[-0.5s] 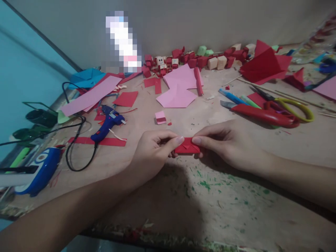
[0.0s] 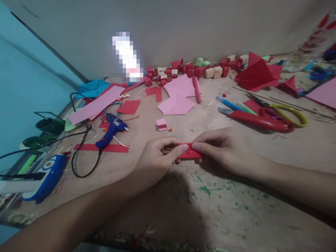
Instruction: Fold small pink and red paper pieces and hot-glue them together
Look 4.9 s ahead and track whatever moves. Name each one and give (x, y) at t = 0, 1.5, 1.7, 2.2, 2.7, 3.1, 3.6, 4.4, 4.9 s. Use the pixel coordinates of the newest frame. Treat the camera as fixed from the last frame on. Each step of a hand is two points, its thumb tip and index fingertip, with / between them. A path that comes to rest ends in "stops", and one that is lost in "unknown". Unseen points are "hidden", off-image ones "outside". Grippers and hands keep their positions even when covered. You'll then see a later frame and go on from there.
small folded red paper: (190, 151) (188, 145) (191, 143) (191, 142) (188, 145) (189, 146) (190, 145) (191, 137) (187, 134)
left hand: (187, 146)/(188, 152) (186, 149)/(187, 140) (186, 146)/(183, 139) (186, 147)/(181, 135) (185, 143)/(184, 149) (185, 143)/(184, 149) (188, 147)/(186, 147) (185, 146)/(185, 147) (181, 141)/(179, 142)
right hand: (191, 144)/(192, 155) (191, 145)/(185, 137) (190, 145)/(184, 134) (195, 140)/(191, 134) (194, 143)/(192, 141) (194, 143)/(190, 142) (191, 141)/(190, 148) (200, 136)/(204, 128) (191, 143)/(197, 145)

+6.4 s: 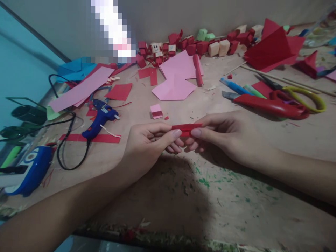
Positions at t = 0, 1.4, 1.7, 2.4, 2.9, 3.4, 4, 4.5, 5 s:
small folded red paper: (186, 130) (191, 132) (191, 133) (188, 135) (189, 136) (190, 130) (191, 134) stops
left hand: (182, 131)/(184, 139) (184, 137)/(185, 144) (185, 138)/(185, 148) (185, 136)/(184, 141) (184, 131)/(172, 152) (180, 132)/(177, 124) (182, 138)/(183, 128) (179, 132)/(181, 131) (186, 140)/(183, 138)
right hand: (187, 132)/(187, 137) (185, 137)/(185, 143) (183, 141)/(183, 148) (187, 136)/(188, 146) (188, 137)/(186, 147) (187, 128)/(188, 140) (187, 131)/(185, 137) (189, 137)/(185, 140) (190, 137)/(191, 137)

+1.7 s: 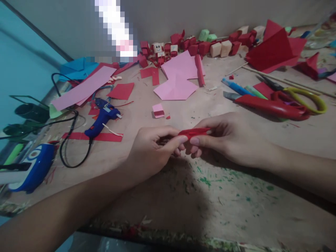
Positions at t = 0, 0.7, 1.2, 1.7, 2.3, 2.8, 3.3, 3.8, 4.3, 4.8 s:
small folded red paper: (193, 132) (189, 134) (190, 136) (192, 130) (192, 133) (192, 136) (193, 135) (192, 134) (191, 140) (190, 139)
left hand: (187, 137)/(187, 147) (186, 136)/(185, 140) (185, 130)/(173, 151) (181, 132)/(179, 124) (184, 137)/(184, 128) (181, 132)/(183, 130) (188, 139)/(185, 137) (184, 135)/(181, 123) (189, 140)/(189, 141) (184, 133)/(184, 138)
right hand: (185, 140)/(185, 147) (189, 135)/(189, 146) (189, 136)/(187, 146) (189, 128)/(189, 139) (189, 131)/(186, 136) (191, 137)/(186, 140) (192, 136)/(193, 137) (192, 132)/(195, 136) (191, 129)/(191, 138) (189, 138)/(194, 140)

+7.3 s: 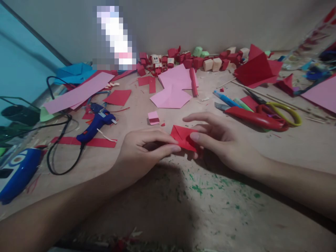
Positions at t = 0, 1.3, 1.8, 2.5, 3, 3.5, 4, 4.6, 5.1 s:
small folded red paper: (184, 138) (180, 132) (179, 132) (182, 140) (188, 146) (186, 146) (187, 144) (185, 149) (183, 152)
left hand: (179, 146)/(179, 147) (177, 138)/(178, 145) (177, 141)/(178, 144) (178, 145)/(178, 145) (182, 151)/(183, 150) (179, 145)/(187, 145) (180, 145)/(186, 145) (179, 149)/(185, 152) (179, 148)/(185, 153)
right hand: (189, 136)/(181, 124) (186, 140)/(186, 139) (183, 143)/(188, 141) (182, 151)/(186, 132) (181, 158)/(181, 150) (183, 145)/(187, 151) (184, 143)/(189, 153) (183, 149)/(183, 146) (182, 148)/(183, 150)

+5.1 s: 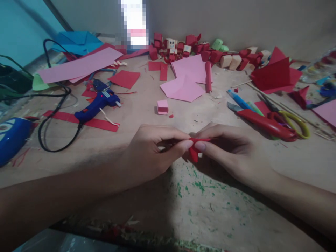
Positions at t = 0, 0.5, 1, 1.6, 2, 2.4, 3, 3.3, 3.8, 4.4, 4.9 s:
small folded red paper: (195, 148) (195, 148) (196, 144) (200, 140) (202, 145) (203, 146) (200, 136) (194, 138) (198, 136) (196, 141) (196, 140)
left hand: (191, 143)/(197, 149) (191, 142)/(194, 149) (191, 143)/(191, 151) (192, 144)/(187, 153) (190, 146)/(186, 155) (193, 150)/(191, 159) (198, 149)/(186, 137) (191, 146)/(188, 131) (193, 145)/(189, 117) (186, 131)/(187, 133) (185, 132)/(189, 130)
right hand: (195, 143)/(195, 145) (193, 140)/(195, 144) (196, 133)/(198, 139) (204, 126)/(208, 134) (203, 134)/(203, 138) (199, 136)/(204, 154) (199, 136)/(205, 152) (195, 140)/(197, 158) (202, 130)/(202, 139) (197, 138)/(194, 143) (198, 134)/(193, 139)

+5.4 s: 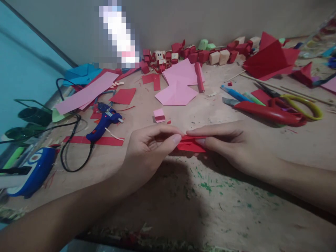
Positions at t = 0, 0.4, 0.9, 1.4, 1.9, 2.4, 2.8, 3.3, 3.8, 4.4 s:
small folded red paper: (191, 143) (189, 142) (188, 140) (187, 142) (189, 142) (189, 144) (183, 145) (188, 146) (186, 147) (190, 147)
left hand: (178, 135)/(185, 136) (179, 137)/(182, 131) (181, 133)/(182, 146) (182, 136)/(185, 147) (181, 135)/(184, 144) (183, 138)/(185, 148) (182, 142)/(185, 145) (188, 150)/(188, 150) (182, 143)/(186, 145) (181, 141)/(186, 144)
right hand: (195, 139)/(185, 135) (193, 137)/(187, 135) (191, 137)/(188, 135) (191, 138)/(186, 136) (191, 135)/(188, 140) (192, 135)/(190, 145) (186, 149)/(186, 154) (187, 152)/(187, 150) (189, 158)/(186, 136) (198, 138)/(197, 144)

